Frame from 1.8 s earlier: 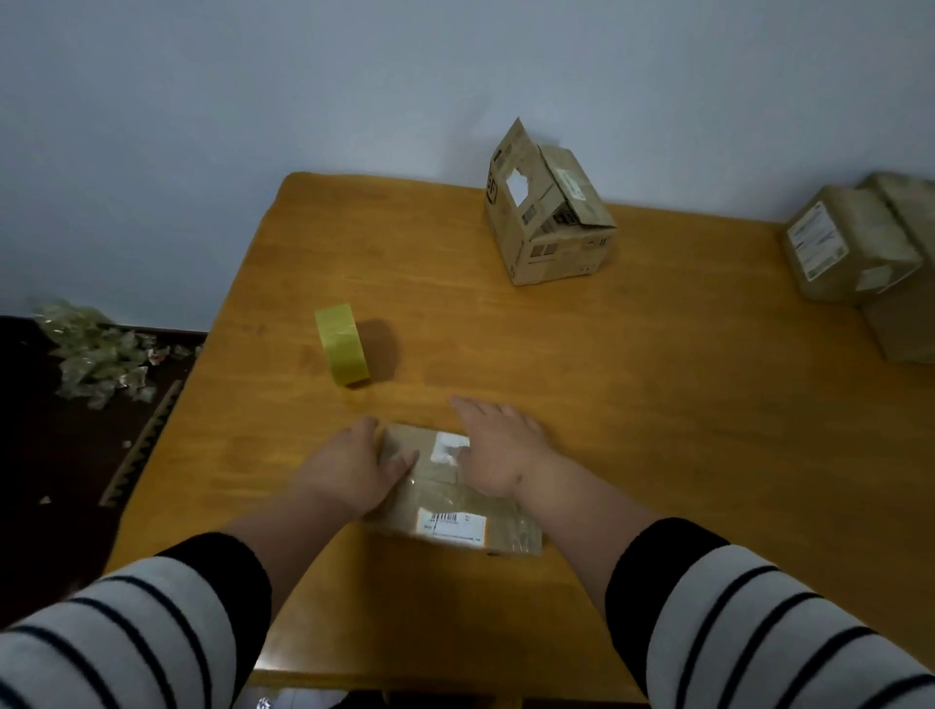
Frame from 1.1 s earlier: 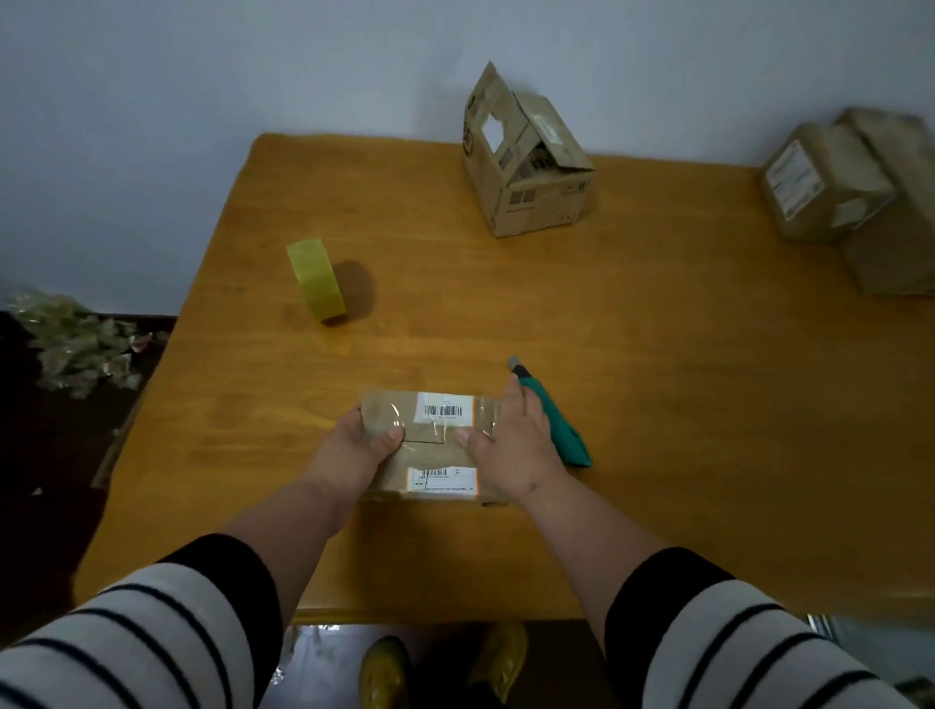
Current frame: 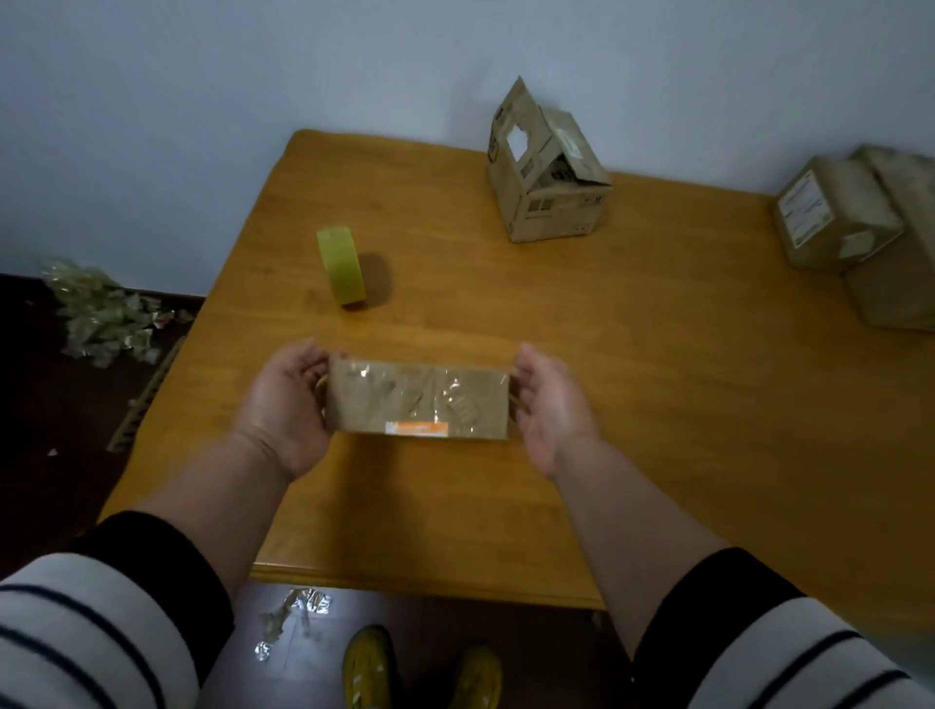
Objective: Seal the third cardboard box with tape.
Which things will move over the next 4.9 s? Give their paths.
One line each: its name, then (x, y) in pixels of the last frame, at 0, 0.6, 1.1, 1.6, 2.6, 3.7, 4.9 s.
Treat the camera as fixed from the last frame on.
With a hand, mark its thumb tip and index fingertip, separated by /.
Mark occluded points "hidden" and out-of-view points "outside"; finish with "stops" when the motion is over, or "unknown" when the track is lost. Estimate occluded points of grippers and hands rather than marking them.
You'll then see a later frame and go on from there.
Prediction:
small flat cardboard box with two barcode labels: (419, 399) (425, 433) (423, 430) (422, 436) (443, 472) (616, 301) (794, 213)
left hand: (327, 347)/(341, 354) (383, 424)/(352, 375) (420, 417)/(365, 415) (346, 399)/(358, 421) (374, 434)/(386, 450) (568, 267)/(548, 233) (779, 234)/(756, 210)
right hand: (516, 348)/(505, 357) (465, 399)/(495, 385) (430, 412)/(490, 404) (478, 392)/(494, 407) (492, 429)/(505, 426) (673, 316)/(680, 302) (795, 236)/(792, 256)

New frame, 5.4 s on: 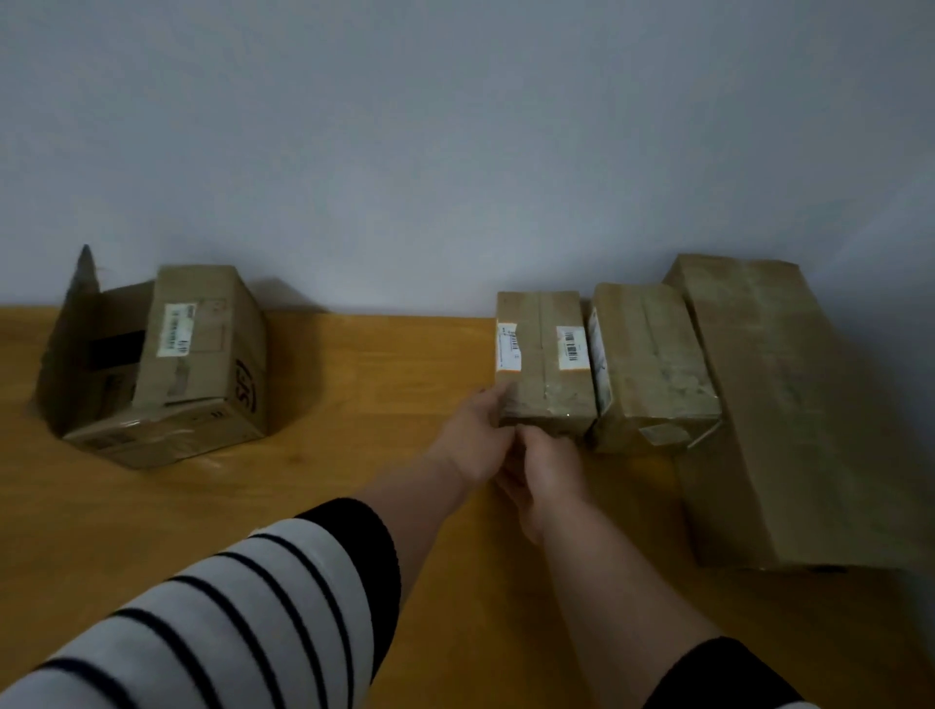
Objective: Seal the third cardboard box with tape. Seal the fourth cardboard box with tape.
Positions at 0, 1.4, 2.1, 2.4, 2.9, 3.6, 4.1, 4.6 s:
small flat cardboard box with two barcode labels: (544, 361) (518, 373) stops
SF-printed cardboard box with torn white label: (158, 365) (136, 358) outside outside outside outside outside outside
left hand: (511, 426)/(513, 379) outside outside unknown
right hand: (511, 433)/(506, 423) (33, 386)/(59, 390) outside outside unknown

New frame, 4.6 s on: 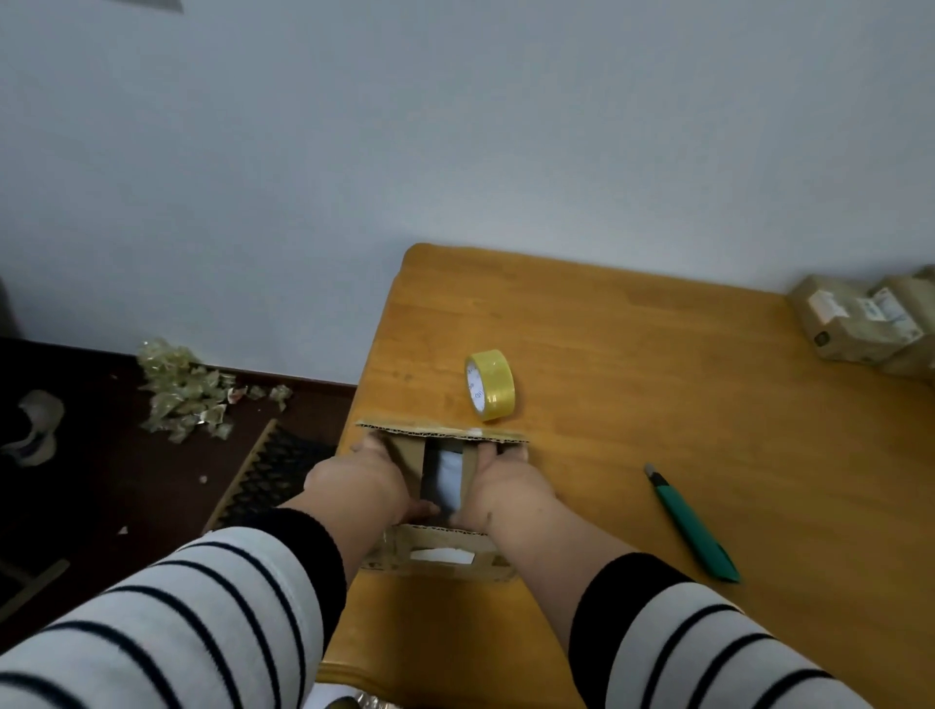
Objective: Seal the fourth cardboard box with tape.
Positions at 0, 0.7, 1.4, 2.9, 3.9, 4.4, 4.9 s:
SF-printed cardboard box with torn white label: (443, 500) (443, 475) (435, 485) (434, 450) (437, 457) stops
roll of yellowish clear packing tape: (491, 384) (491, 384) (491, 384) (471, 360) (459, 316) (440, 342) (535, 381)
left hand: (440, 507)/(352, 432) (394, 455)/(369, 433) (437, 447)/(434, 460) (377, 440)/(398, 405) (436, 284)/(432, 285) (393, 298)/(391, 316) (419, 348)/(441, 354)
right hand: (451, 518)/(492, 439) (491, 473)/(509, 455) (485, 476)/(492, 447) (468, 360)/(505, 327) (453, 328)/(463, 300) (424, 361)/(442, 326) (558, 418)/(570, 371)

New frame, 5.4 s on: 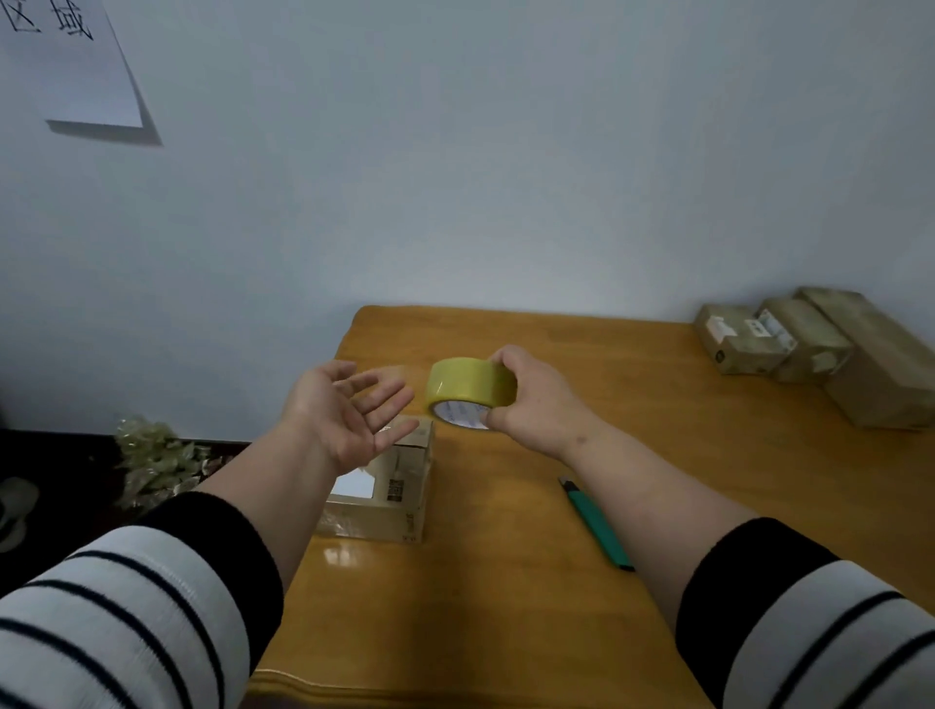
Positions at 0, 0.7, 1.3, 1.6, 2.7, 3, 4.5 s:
roll of yellowish clear packing tape: (470, 392) (478, 400) (486, 424) (488, 425) (496, 404) (492, 406) (510, 424)
left hand: (362, 372)/(387, 375) (455, 392)/(444, 402) (446, 392)/(448, 405) (436, 386)/(439, 390) (447, 399)/(444, 404) (438, 394)/(438, 400) (414, 376)/(413, 383)
right hand: (485, 413)/(484, 374) (474, 416)/(481, 388) (484, 430)/(489, 397) (502, 428)/(505, 409) (499, 419)/(496, 386) (505, 426)/(502, 392) (514, 395)/(515, 411)

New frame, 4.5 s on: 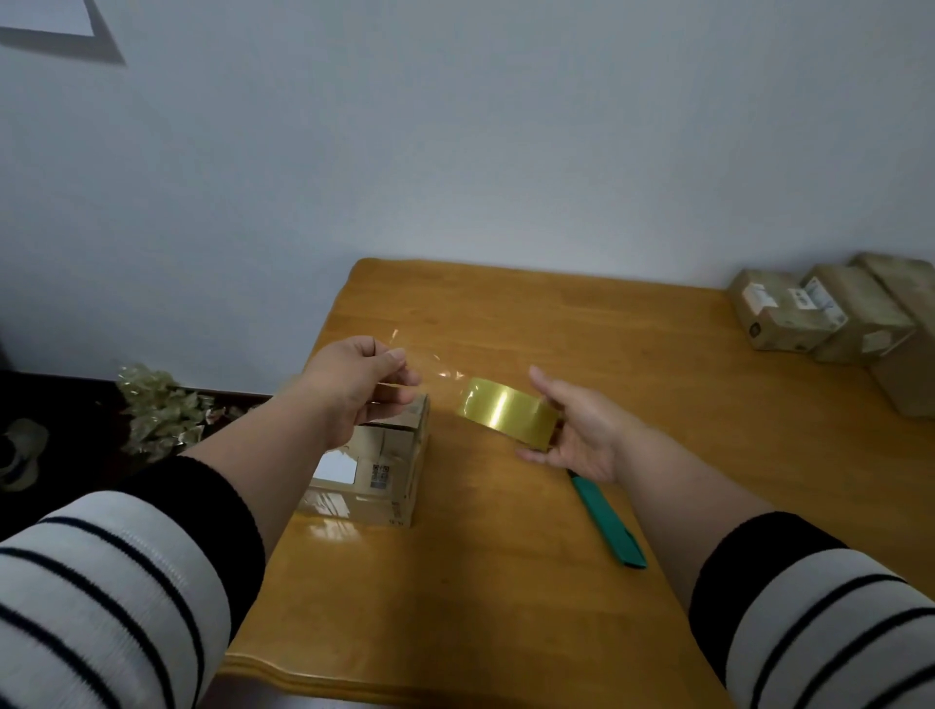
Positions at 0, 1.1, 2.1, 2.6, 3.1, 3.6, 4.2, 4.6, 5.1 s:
roll of yellowish clear packing tape: (510, 414) (556, 449) (507, 419) (491, 414) (546, 422) (601, 409) (570, 404) (555, 406) (556, 422)
left hand: (400, 354)/(398, 362) (398, 370)/(405, 378) (375, 356)/(391, 351) (426, 371)/(406, 378) (463, 390)/(454, 397) (483, 364)/(471, 369) (483, 355)/(489, 355) (482, 371)/(481, 369) (474, 368)/(475, 369)
right hand: (517, 379)/(518, 395) (566, 457)/(531, 446) (550, 439)/(521, 418) (536, 430)/(512, 402) (577, 435)/(551, 417) (607, 426)/(586, 409) (545, 403)/(533, 402) (523, 410)/(523, 423) (518, 428)/(524, 431)

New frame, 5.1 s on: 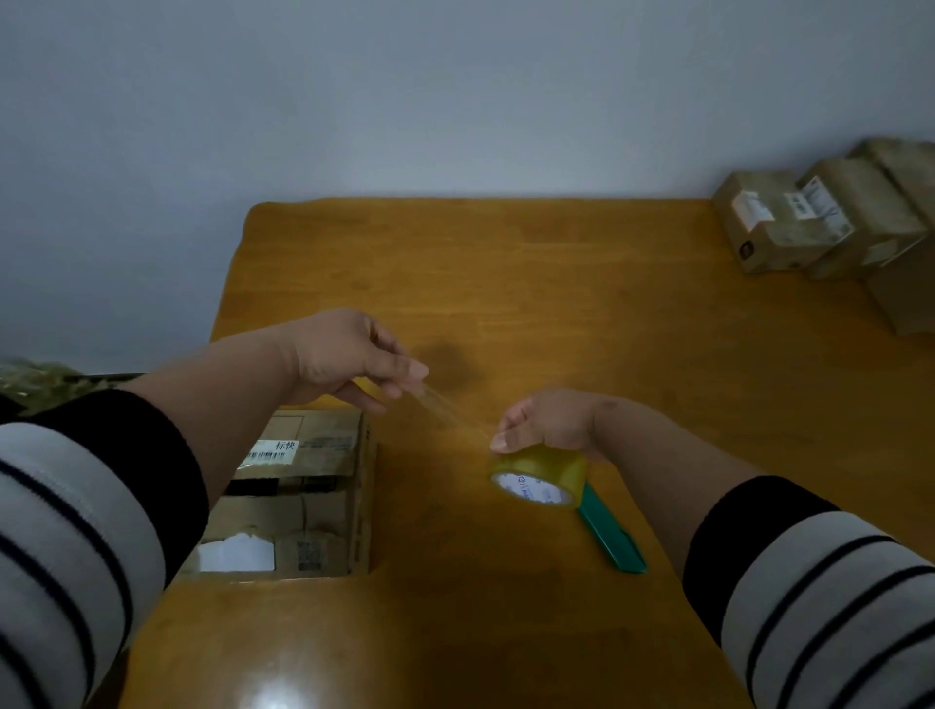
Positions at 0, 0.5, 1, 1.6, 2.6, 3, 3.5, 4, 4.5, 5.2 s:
roll of yellowish clear packing tape: (539, 474) (536, 449) (507, 385) (492, 420) stops
green utility knife: (611, 528) (611, 528) (611, 528) (611, 528) (496, 465) (480, 457) (474, 459) (474, 458) (508, 467) (626, 609)
strip of clear tape: hidden hidden hidden hidden hidden hidden hidden hidden (468, 535) (449, 573)
left hand: (417, 385)/(419, 383) (403, 387)/(402, 376) (405, 388)/(414, 393) (448, 441)/(446, 445) (432, 504)/(432, 520) (437, 507)/(442, 519) (447, 511)/(455, 519) (431, 523)/(436, 531) (427, 547)/(429, 549) (390, 584)/(390, 578)
right hand: (486, 447)/(494, 448) (485, 431)/(488, 380) (496, 405)/(491, 370) (554, 438)/(568, 423) (500, 469)/(515, 485) (490, 462)/(502, 474) (493, 466)/(496, 471) (508, 458)/(510, 481) (520, 481)/(526, 469) (483, 513)/(479, 529)

